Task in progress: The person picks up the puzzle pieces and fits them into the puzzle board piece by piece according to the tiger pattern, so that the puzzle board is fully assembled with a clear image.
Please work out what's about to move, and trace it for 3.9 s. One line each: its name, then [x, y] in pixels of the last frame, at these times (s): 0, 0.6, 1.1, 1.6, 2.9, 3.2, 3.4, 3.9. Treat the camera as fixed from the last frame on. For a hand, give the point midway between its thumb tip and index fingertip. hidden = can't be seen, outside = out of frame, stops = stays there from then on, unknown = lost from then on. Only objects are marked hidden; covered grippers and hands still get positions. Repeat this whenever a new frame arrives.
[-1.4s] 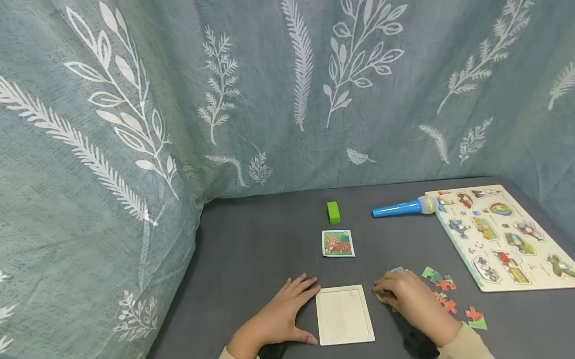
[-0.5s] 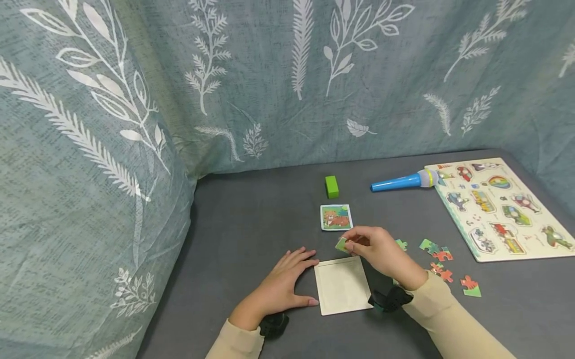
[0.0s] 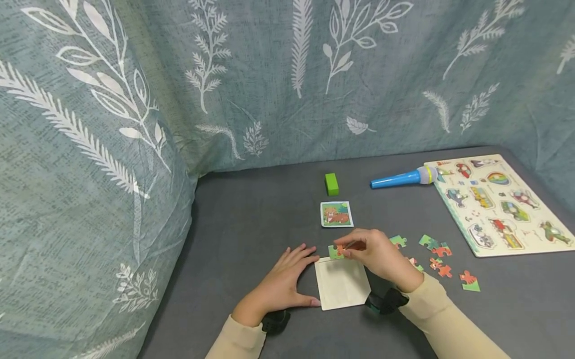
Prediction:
green corner puzzle piece with orange ear: [336, 252] [332, 268] [325, 267] stops
green edge puzzle piece: [398, 241] [398, 241] [398, 241] [394, 242] hidden [339, 262] stops
green and teal corner puzzle piece: [428, 241] [428, 241] [428, 241] [428, 241] [428, 241] [426, 240] [420, 243] [358, 249]
right hand: [326, 247] [326, 264] [319, 275] [380, 241] unknown

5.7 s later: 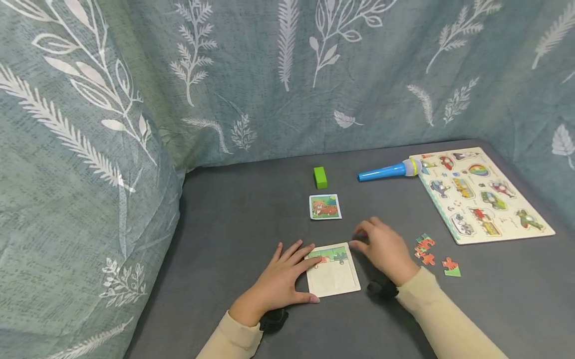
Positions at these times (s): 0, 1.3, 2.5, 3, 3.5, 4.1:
orange and teal edge puzzle piece: [425, 242] [344, 260] [339, 266] stops
right hand: [346, 238] [336, 254] [330, 268] [361, 251] [380, 251] [378, 246]

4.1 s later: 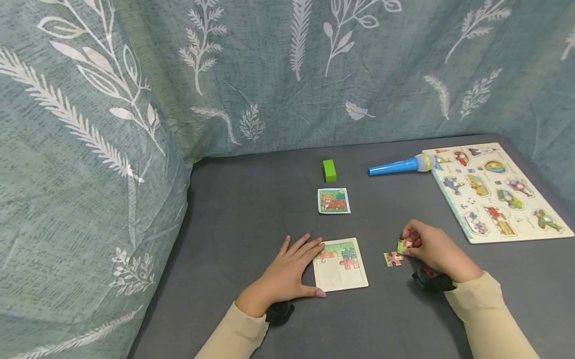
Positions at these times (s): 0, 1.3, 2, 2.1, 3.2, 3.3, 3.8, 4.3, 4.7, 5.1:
green corner puzzle piece with tiger paw: [404, 245] [326, 278] stops
tiger face edge puzzle piece: [394, 259] [394, 259] [387, 262] [368, 260] [321, 265] [323, 264] stops
orange and green edge puzzle piece: [429, 278] [429, 278] [429, 278] [429, 278] [429, 278] [429, 278] [429, 278] [428, 284] [427, 289] [410, 280]
right hand: [387, 243] [313, 274] [372, 260] [357, 258] [312, 271] [315, 278] [316, 280] [380, 266] [407, 284] [389, 280]

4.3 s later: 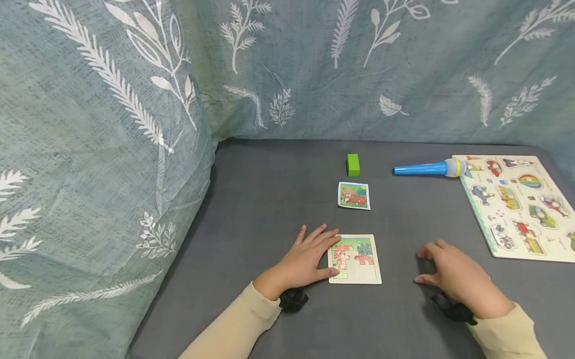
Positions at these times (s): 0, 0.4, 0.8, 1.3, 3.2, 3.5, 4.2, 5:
orange and green edge puzzle piece: [445, 291] [443, 295] [427, 285] [363, 253] [356, 272] stops
orange and green corner puzzle piece: [484, 279] [484, 279] [484, 279] [484, 279] [484, 279] [479, 284] [468, 293] [369, 266]
right hand: [396, 267] [422, 288] [404, 282] [348, 239] [352, 273] unknown

